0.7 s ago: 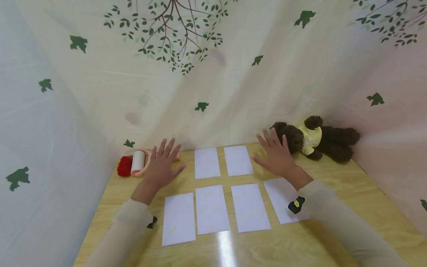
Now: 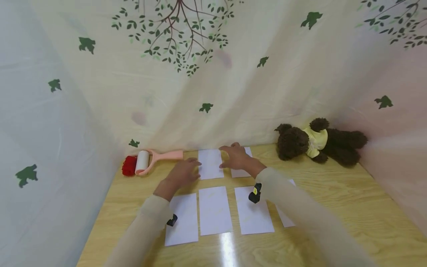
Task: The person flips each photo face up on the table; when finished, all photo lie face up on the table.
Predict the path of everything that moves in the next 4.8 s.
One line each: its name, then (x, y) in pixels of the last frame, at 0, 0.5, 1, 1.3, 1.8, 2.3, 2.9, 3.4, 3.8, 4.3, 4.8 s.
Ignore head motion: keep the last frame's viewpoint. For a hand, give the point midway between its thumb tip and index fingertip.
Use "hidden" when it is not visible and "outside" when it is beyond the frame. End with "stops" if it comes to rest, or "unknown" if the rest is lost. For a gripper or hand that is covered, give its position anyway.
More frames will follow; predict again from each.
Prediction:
left hand: (200, 170) (202, 173) (201, 174) (202, 174) (212, 171) (208, 162) (198, 171) (202, 171) (220, 165) (237, 173) (236, 173)
right hand: (220, 157) (216, 160) (216, 159) (213, 154) (214, 142) (215, 142) (210, 157) (226, 150) (246, 150) (249, 154) (248, 153)

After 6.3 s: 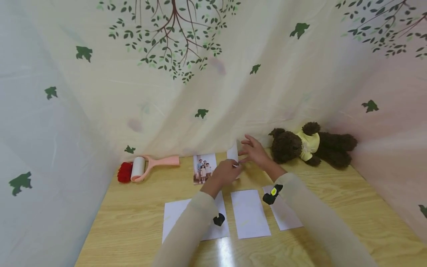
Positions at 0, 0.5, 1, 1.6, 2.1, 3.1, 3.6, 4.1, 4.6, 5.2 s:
sunset landscape photo: (234, 156) (236, 162) (237, 165) stops
ramen bowl photo: (174, 217) (174, 217) (174, 217) (174, 217) (174, 226) (177, 223) (175, 225) (173, 214) (174, 219) (171, 215)
left hand: (241, 166) (230, 169) (218, 168) (180, 211) (162, 241) (171, 229) (178, 225) (169, 208) (163, 219) (198, 221)
right hand: (245, 140) (236, 159) (237, 167) (205, 196) (193, 213) (193, 204) (189, 199) (182, 188) (182, 214) (221, 202)

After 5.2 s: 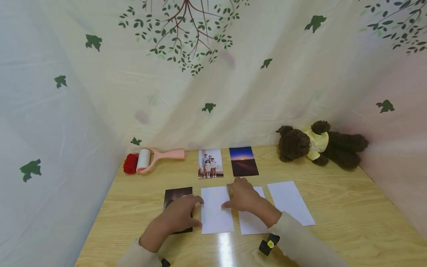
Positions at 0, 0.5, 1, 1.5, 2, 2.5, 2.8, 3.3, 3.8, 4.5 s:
business group photo: (217, 210) (217, 209) (217, 208) (217, 200) (214, 208) (216, 209) (216, 208) (214, 204) stops
steak dish photo: (252, 217) (252, 217) (252, 217) (252, 217) (252, 217) (252, 217) (252, 217) (259, 217) (255, 212) (257, 209)
left hand: (202, 215) (207, 219) (212, 212) (217, 196) (205, 202) (208, 204) (211, 202) (240, 209) (243, 217) (245, 217)
right hand: (225, 198) (227, 200) (221, 184) (221, 178) (216, 193) (217, 196) (241, 181) (256, 200) (256, 193) (257, 179)

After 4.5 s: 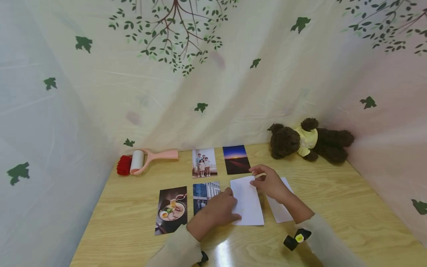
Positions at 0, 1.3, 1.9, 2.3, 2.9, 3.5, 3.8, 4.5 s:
photo with white back: (282, 205) (282, 205) (282, 205) (280, 197) (277, 193) (276, 191) (278, 189) (284, 198)
left hand: (239, 213) (238, 191) (240, 205) (243, 207) (270, 208) (270, 210) (277, 204) (283, 191)
right hand: (250, 176) (239, 192) (267, 180) (279, 187) (279, 182) (279, 178) (286, 170) (274, 179)

